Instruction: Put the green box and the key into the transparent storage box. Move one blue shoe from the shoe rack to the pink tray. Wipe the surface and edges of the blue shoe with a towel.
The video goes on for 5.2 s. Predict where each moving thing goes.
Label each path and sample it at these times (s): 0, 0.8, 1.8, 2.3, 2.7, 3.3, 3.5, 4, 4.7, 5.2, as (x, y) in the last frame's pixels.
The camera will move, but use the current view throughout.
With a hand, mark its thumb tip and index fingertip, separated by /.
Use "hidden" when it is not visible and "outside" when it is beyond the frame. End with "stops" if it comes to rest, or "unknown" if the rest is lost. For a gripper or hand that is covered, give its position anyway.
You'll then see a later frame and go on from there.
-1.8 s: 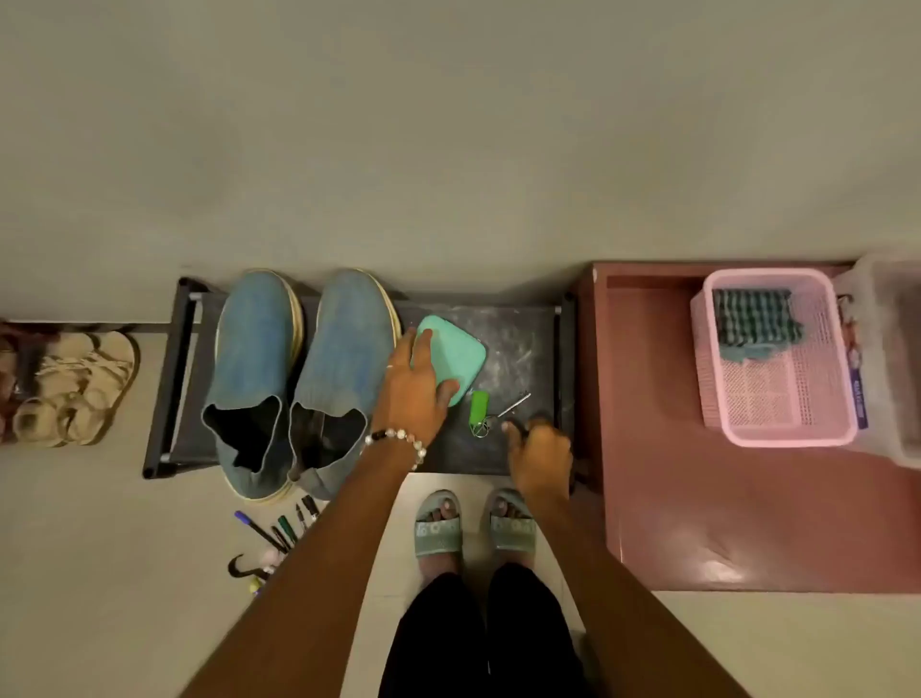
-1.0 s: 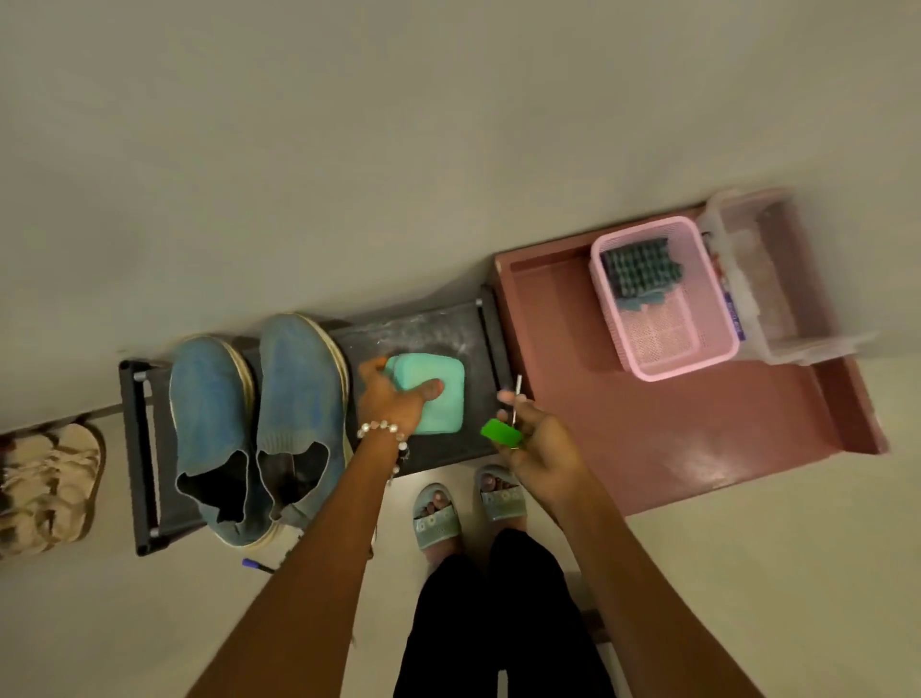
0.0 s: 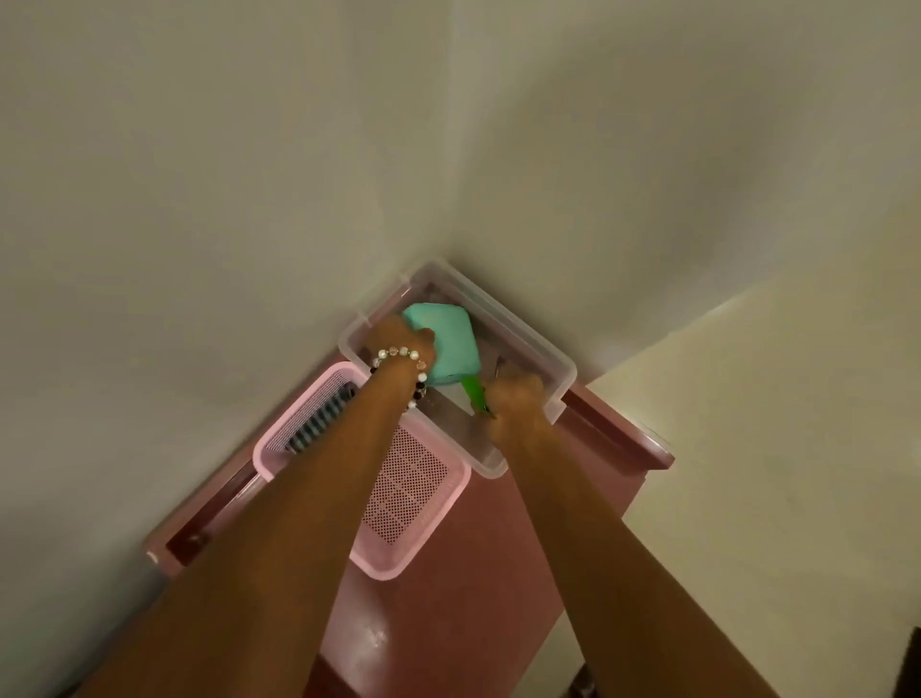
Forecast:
key with green tag: (478, 391) (476, 414) stops
blue checkered towel: (321, 419) (321, 419) (321, 419) (321, 419) (321, 419) (321, 419) (321, 419) (321, 419) (324, 439) outside
left hand: (422, 328)/(408, 325) (254, 571)/(256, 546) outside outside outside outside outside outside (248, 665)/(244, 635) outside
right hand: (471, 392)/(476, 387) (445, 543)/(434, 504) outside outside outside outside outside (497, 690)/outside (343, 473)/(318, 445) outside

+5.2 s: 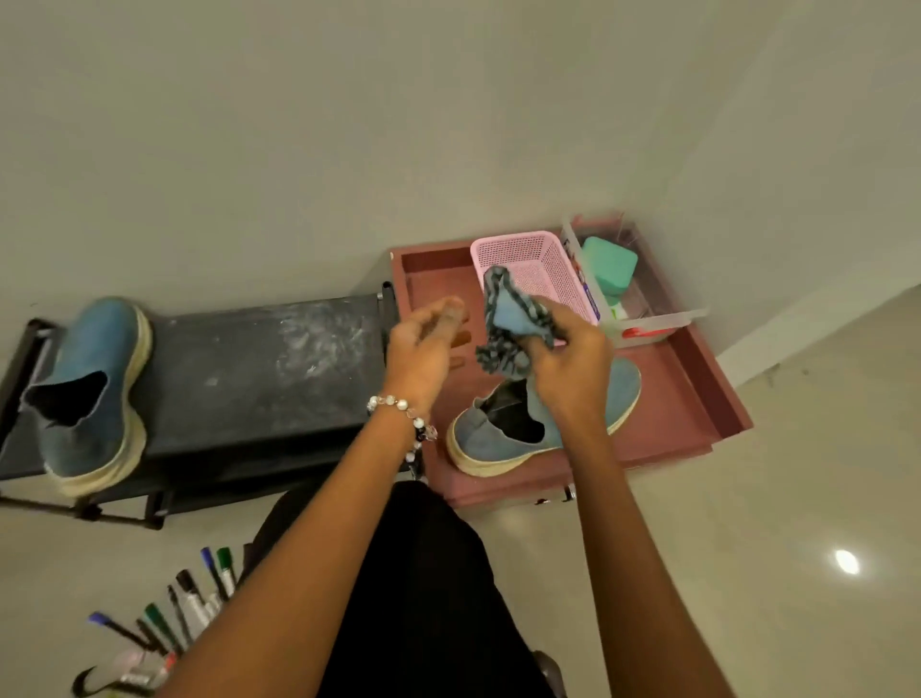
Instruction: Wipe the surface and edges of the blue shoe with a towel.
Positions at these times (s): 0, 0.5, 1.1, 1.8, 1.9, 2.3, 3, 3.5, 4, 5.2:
blue slip-on shoe: (535, 417) (535, 417) (535, 417) (535, 417) (535, 417) (535, 417) (563, 418) (553, 413) (547, 409) (546, 408)
blue checkered towel: (512, 322) (510, 504) (620, 507) (579, 509) (574, 499) (569, 508) (549, 484) (529, 444) (490, 440) (521, 451)
left hand: (455, 305)/(463, 305) (477, 486)/(501, 481) (636, 538)/(610, 450) (505, 422)/(530, 437) (520, 410)/(545, 423) (484, 381)/(485, 361) (501, 436)/(492, 392) (478, 408)/(469, 401) (473, 401)/(469, 403) (475, 399)/(467, 400)
right hand: (530, 336)/(525, 299) (528, 496)/(529, 482) (665, 436)/(619, 449) (624, 462)/(606, 450) (577, 512)/(580, 482) (582, 521)/(582, 491) (526, 486)/(548, 438) (509, 488)/(513, 438) (491, 470)/(492, 427) (542, 492)/(510, 455)

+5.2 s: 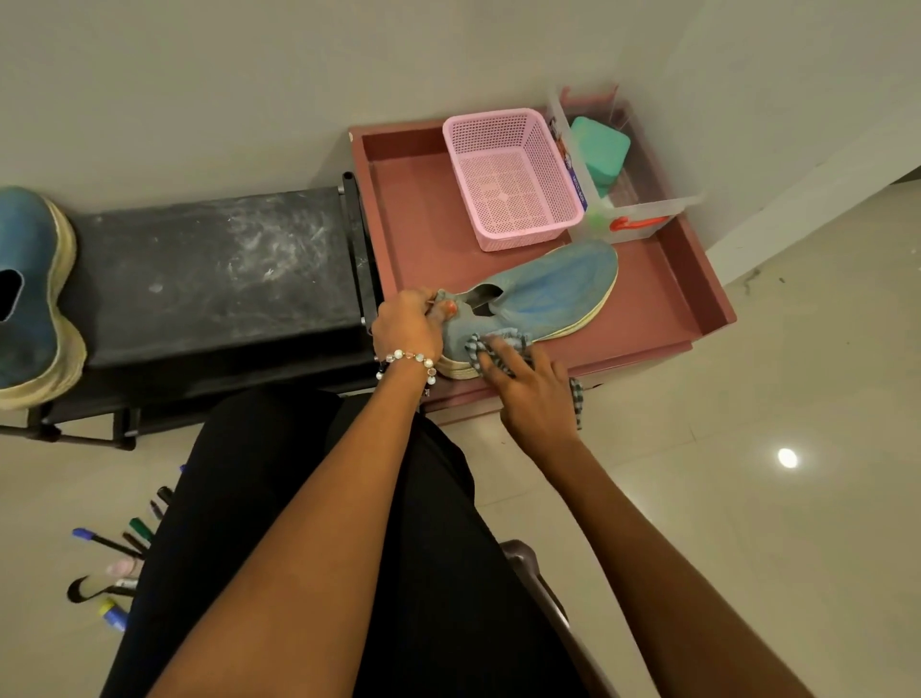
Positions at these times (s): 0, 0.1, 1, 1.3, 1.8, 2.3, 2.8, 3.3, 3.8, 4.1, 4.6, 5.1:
blue checkered towel: (501, 350) (510, 342) (473, 320) (500, 321) (498, 333) (504, 338) (490, 336) (472, 353) (466, 356) (528, 334) (502, 338) (473, 363)
left hand: (451, 296)/(441, 298) (451, 296)/(441, 296) (450, 313)/(441, 323) (453, 307)/(444, 309) (450, 301)/(441, 319) (451, 301)/(438, 312) (452, 294)/(430, 317) (451, 287)/(434, 312) stops
right hand: (521, 390)/(489, 354) (506, 372)/(491, 329) (458, 387)/(460, 335) (514, 369)/(492, 333) (484, 390)/(481, 346) (519, 346)/(497, 326) (504, 374)/(491, 326) (481, 356)/(460, 323) (475, 358)/(456, 338) (527, 350)/(528, 342) (510, 363)/(499, 339) (480, 377)/(460, 334)

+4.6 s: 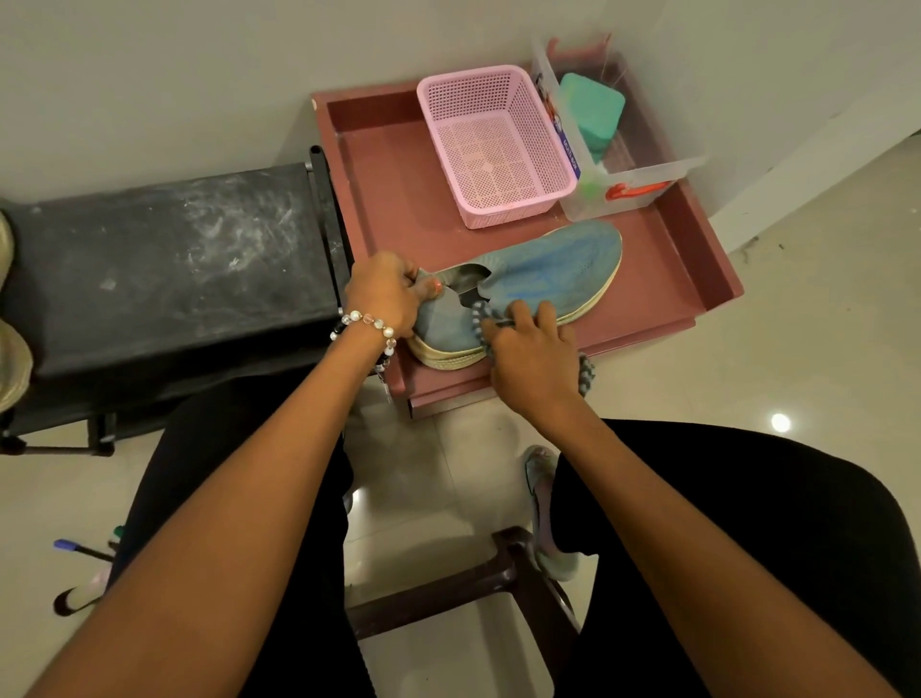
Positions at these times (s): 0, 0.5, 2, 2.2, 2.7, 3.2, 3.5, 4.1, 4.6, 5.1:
blue checkered towel: (492, 324) (461, 353) (454, 341) (500, 330) (487, 332) (568, 347) (495, 337) (530, 339) (564, 342) (542, 298)
left hand: (441, 278)/(417, 299) (435, 278)/(420, 304) (445, 285)/(435, 280) (450, 286)/(433, 245) (425, 340)/(444, 280) (436, 344)/(443, 276) (441, 344)/(443, 277) (431, 335)/(448, 277) (442, 345)/(446, 277) (458, 357)/(467, 309)
right hand: (502, 352)/(489, 325) (470, 368)/(446, 321) (466, 377)/(458, 310) (511, 365)/(487, 306) (501, 347)/(479, 302) (508, 340)/(497, 310) (503, 350)/(491, 325) (493, 346)/(488, 323) (525, 359)/(501, 313) (548, 306)/(552, 288)

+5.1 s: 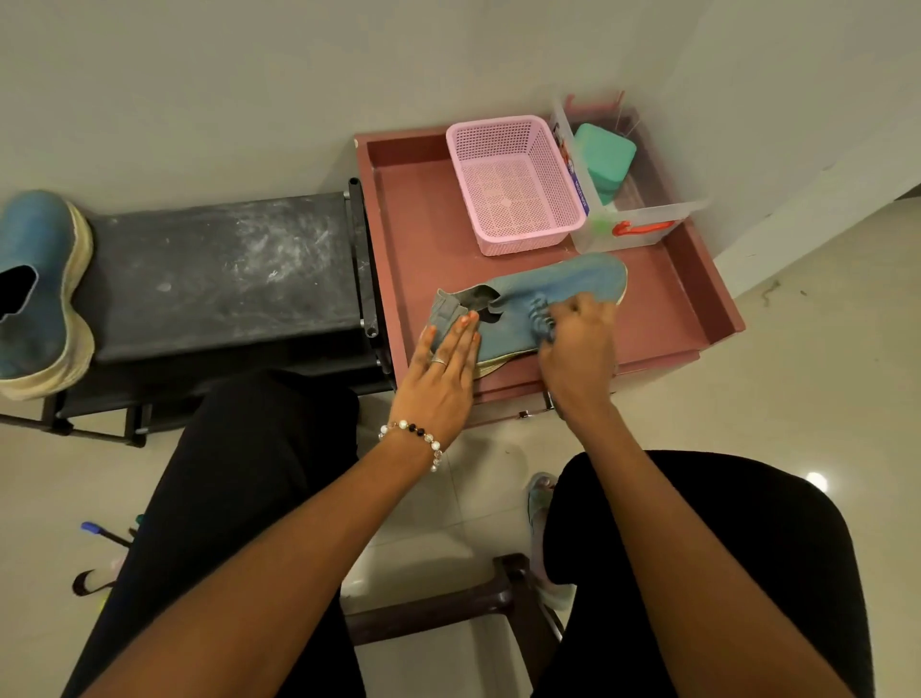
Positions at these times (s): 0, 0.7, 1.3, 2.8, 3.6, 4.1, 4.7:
blue checkered towel: (545, 319) (513, 362) (530, 343) (560, 361) (557, 345) (579, 348) (517, 391)
left hand: (463, 368)/(476, 325) (461, 377)/(471, 320) (462, 382)/(471, 322) (458, 388)/(470, 323) (458, 381)/(471, 320) stops
right hand: (551, 327)/(555, 311) (522, 371)/(499, 336) (500, 353)/(498, 339) (511, 336)/(501, 319) (561, 341)/(550, 319) (545, 334)/(541, 319) (523, 373)/(504, 335)

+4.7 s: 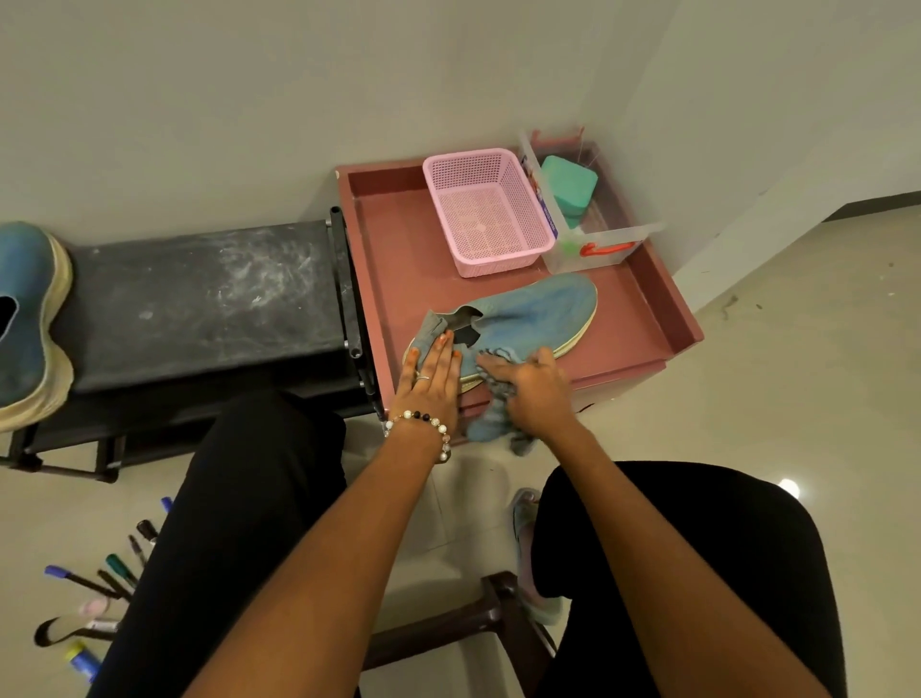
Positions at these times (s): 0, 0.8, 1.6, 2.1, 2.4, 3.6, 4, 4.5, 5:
blue checkered towel: (498, 403) (465, 380) (532, 389) (493, 404) (559, 357) (580, 342) (522, 399) (555, 351) (580, 350)
left hand: (444, 391)/(454, 339) (439, 390)/(451, 351) (429, 396)/(450, 353) (445, 391)/(451, 348) (445, 386)/(449, 344) (462, 400)/(466, 381) (464, 390)/(472, 346) (465, 394)/(473, 346) (468, 399)/(473, 348)
right hand: (502, 385)/(483, 350) (475, 404)/(457, 365) (537, 379)/(526, 341) (501, 391)/(481, 350) (555, 372)/(556, 337) (583, 350)/(572, 331) (531, 376)/(515, 354) (551, 358)/(548, 349) (567, 358)/(563, 335)

